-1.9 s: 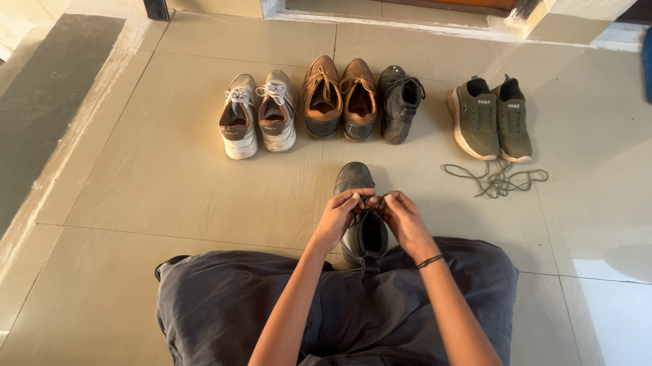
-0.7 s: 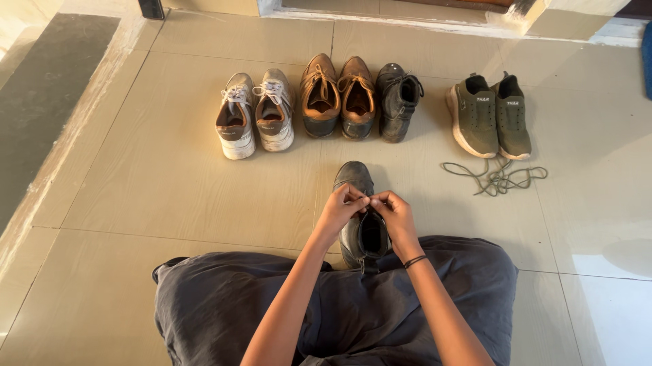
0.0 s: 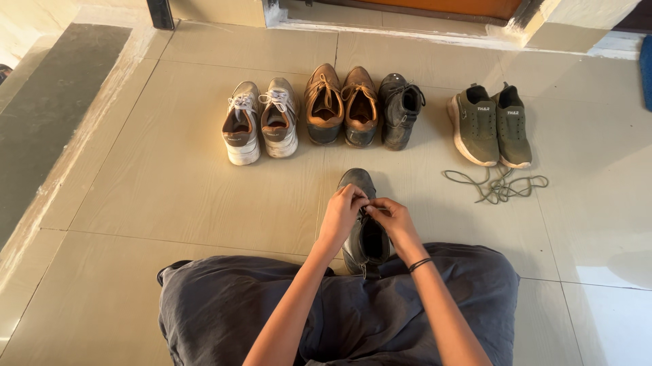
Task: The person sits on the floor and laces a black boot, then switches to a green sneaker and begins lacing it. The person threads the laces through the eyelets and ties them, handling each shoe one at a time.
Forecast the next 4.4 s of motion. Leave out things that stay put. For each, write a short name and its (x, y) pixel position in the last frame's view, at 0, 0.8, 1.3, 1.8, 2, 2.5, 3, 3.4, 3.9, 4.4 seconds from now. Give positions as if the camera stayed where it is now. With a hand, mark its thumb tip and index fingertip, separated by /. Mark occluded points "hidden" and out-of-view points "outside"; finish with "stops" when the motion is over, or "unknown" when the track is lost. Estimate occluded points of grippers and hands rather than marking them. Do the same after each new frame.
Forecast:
left hand: (366, 199)/(361, 197) (365, 197)/(361, 200) (364, 200)/(357, 207) (351, 216)/(348, 222) (351, 218)/(351, 221) (355, 213)/(354, 208) (356, 213)/(356, 206) (352, 211)/(351, 210) (350, 214)/(349, 213) (369, 234)/(353, 229)
right hand: (369, 208)/(365, 205) (369, 212)/(370, 202) (379, 209)/(379, 206) (394, 223)/(390, 221) (394, 223)/(390, 221) (380, 215)/(378, 214) (381, 221)/(377, 217) (382, 215)/(378, 216) (381, 216)/(377, 218) (375, 249)/(382, 248)

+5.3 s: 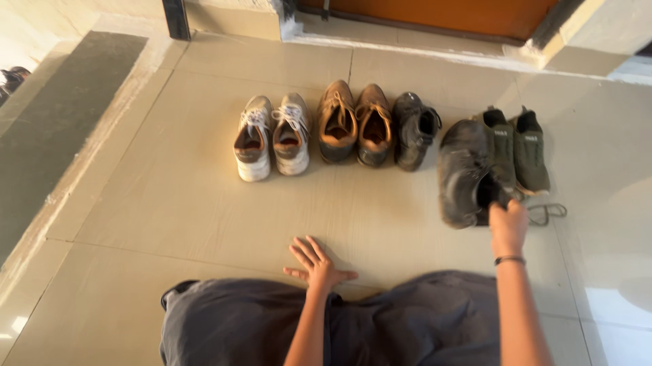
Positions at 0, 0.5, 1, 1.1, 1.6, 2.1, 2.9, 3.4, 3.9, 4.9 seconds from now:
black boot: (468, 175) (456, 147) stops
green sneaker: (530, 153) (530, 153) (530, 153) (530, 153) (525, 148) (581, 83) (384, 217) (366, 241) (328, 254) (329, 248)
green sneaker: (499, 147) (499, 147) (499, 147) (499, 147) (494, 158) (527, 91) (425, 239) (422, 245) (425, 238) (430, 241)
left hand: (359, 277)/(304, 239) (359, 275)/(303, 238) (356, 275)/(296, 244) (356, 275)/(295, 245) (304, 281)/(294, 253) (358, 274)/(299, 242) (358, 238)/(350, 221) (346, 257)/(339, 245) (312, 279)/(306, 263) (315, 273)/(308, 257)
right hand: (494, 206)/(496, 206) (477, 145)/(483, 157) (491, 137)/(499, 135) (501, 130)/(514, 120) (493, 149)/(501, 135) (554, 101)/(562, 95) (403, 264)/(418, 245) (410, 278)/(424, 250) (424, 267)/(435, 246) (478, 233)/(473, 231)

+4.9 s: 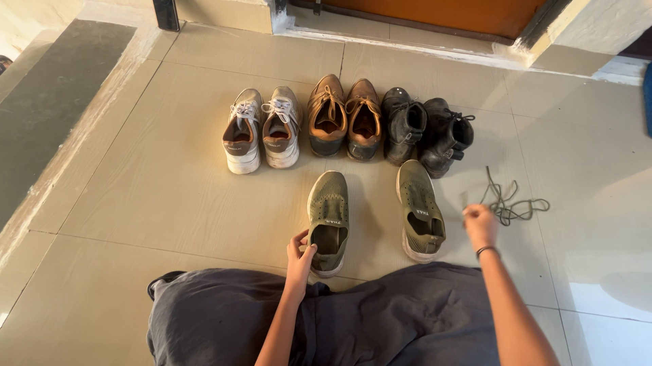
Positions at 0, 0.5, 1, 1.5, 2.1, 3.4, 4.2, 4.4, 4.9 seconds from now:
green sneaker: (328, 222) (321, 240) (321, 240) (321, 240) (321, 240) (321, 240) (333, 219) (332, 219) (331, 226)
green shoelace: (486, 206) (483, 127) (383, 201) (338, 206) (424, 216) (400, 229) (376, 233) (380, 229) (381, 224)
left hand: (314, 245)/(308, 231) (357, 241)/(343, 208) (334, 210)/(338, 208) (218, 201)/(228, 203) (264, 229)/(263, 231) (372, 251)/(368, 240) (336, 218)/(341, 221) (331, 219)/(337, 215) (329, 232)/(330, 222)
right hand: (468, 211)/(464, 209) (535, 163)/(521, 128) (439, 214)/(431, 211) (461, 227)/(458, 228) (600, 212)/(593, 216) (447, 192)/(445, 171) (382, 224)/(375, 217) (371, 242)/(366, 234) (348, 237)/(345, 238)

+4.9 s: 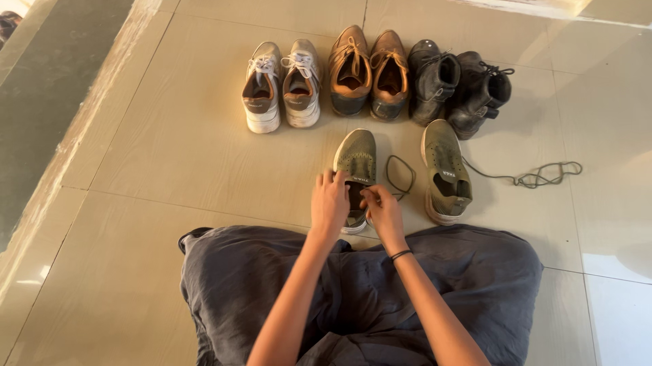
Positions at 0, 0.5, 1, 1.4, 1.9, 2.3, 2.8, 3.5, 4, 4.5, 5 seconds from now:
green sneaker: (354, 177) (344, 173) (355, 183) (353, 184) (353, 185) (353, 184) (356, 191) (357, 188) (368, 185) (337, 200) (336, 201)
green shoelace: (398, 181) (399, 179) (402, 179) (398, 178) (399, 179) (399, 178) (397, 182) (397, 184) (400, 182) (382, 190) (407, 187)
left hand: (346, 189)/(347, 179) (346, 187)/(343, 182) (352, 200)/(347, 195) (350, 202)/(345, 194) (349, 203)/(347, 192) (349, 201)/(346, 194) (346, 186)/(345, 177) (344, 171)/(341, 170) (331, 163)/(327, 159) (328, 171)/(329, 170) (321, 164)/(322, 162)
right hand: (366, 193)/(363, 194) (359, 192)/(360, 195) (361, 179)/(354, 181) (361, 181)/(353, 181) (363, 179)/(355, 179) (363, 180)/(355, 181) (362, 180)/(354, 177) (359, 185)/(352, 186) (355, 185)/(351, 180) (340, 215)/(339, 215) (465, 175)/(460, 167)

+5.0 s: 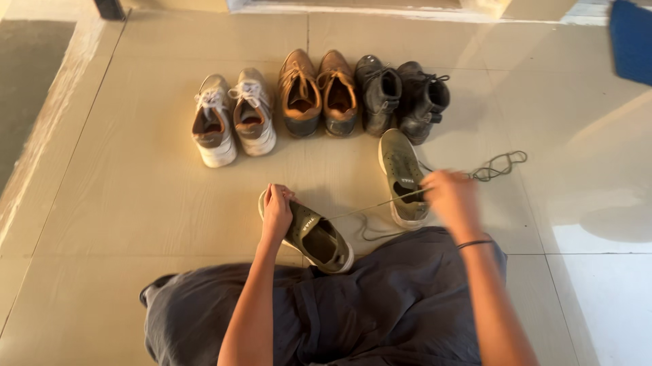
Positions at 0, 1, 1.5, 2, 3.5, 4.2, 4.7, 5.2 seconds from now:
green sneaker: (308, 230) (302, 234) (302, 234) (302, 234) (298, 224) (301, 224) (305, 218) (313, 217)
green shoelace: (375, 208) (414, 200) (357, 193) (329, 226) (331, 284) (329, 293) (323, 301) (330, 298)
left hand: (288, 194)/(288, 192) (331, 212)/(332, 187) (327, 196)/(334, 198) (314, 222)/(323, 218) (318, 222)/(329, 222) (314, 246)/(303, 221) (305, 239)/(304, 219) (311, 242)/(309, 221)
right hand: (428, 190)/(423, 183) (481, 156)/(467, 157) (394, 193)/(392, 194) (385, 207)/(376, 201) (333, 231)/(333, 238) (329, 242)/(330, 242) (312, 222)/(306, 226) (321, 223)/(311, 224)

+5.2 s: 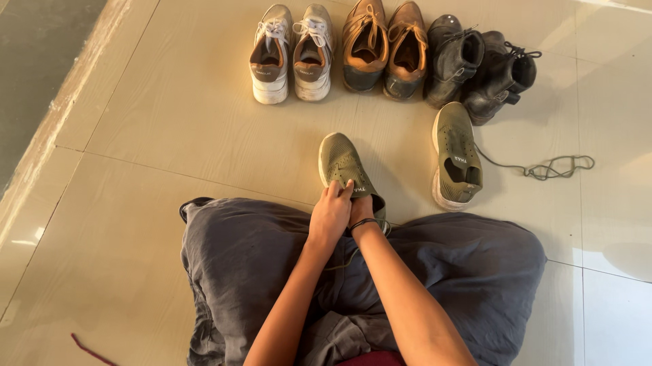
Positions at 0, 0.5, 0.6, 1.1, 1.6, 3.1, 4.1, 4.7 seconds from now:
green sneaker: (348, 179) (348, 180) (346, 176) (349, 177) (348, 178) (353, 182) (370, 187) (371, 190)
green shoelace: (346, 260) (349, 259) (346, 256) (347, 257) (347, 258) (335, 266) (334, 248) (345, 241)
left hand: (347, 201)/(349, 180) (346, 201)/(349, 179) (346, 201)/(349, 178) (349, 197)/(352, 178) (350, 197)/(351, 177) (358, 182)/(357, 177) (351, 160)/(352, 149) (350, 160)/(352, 151)
right hand: (353, 187)/(343, 187) (359, 181)/(349, 181) (358, 179)/(349, 178) (359, 180)/(347, 177) (357, 179)/(348, 178) (366, 174)/(358, 164) (365, 182)/(363, 175) (395, 188)/(393, 184)

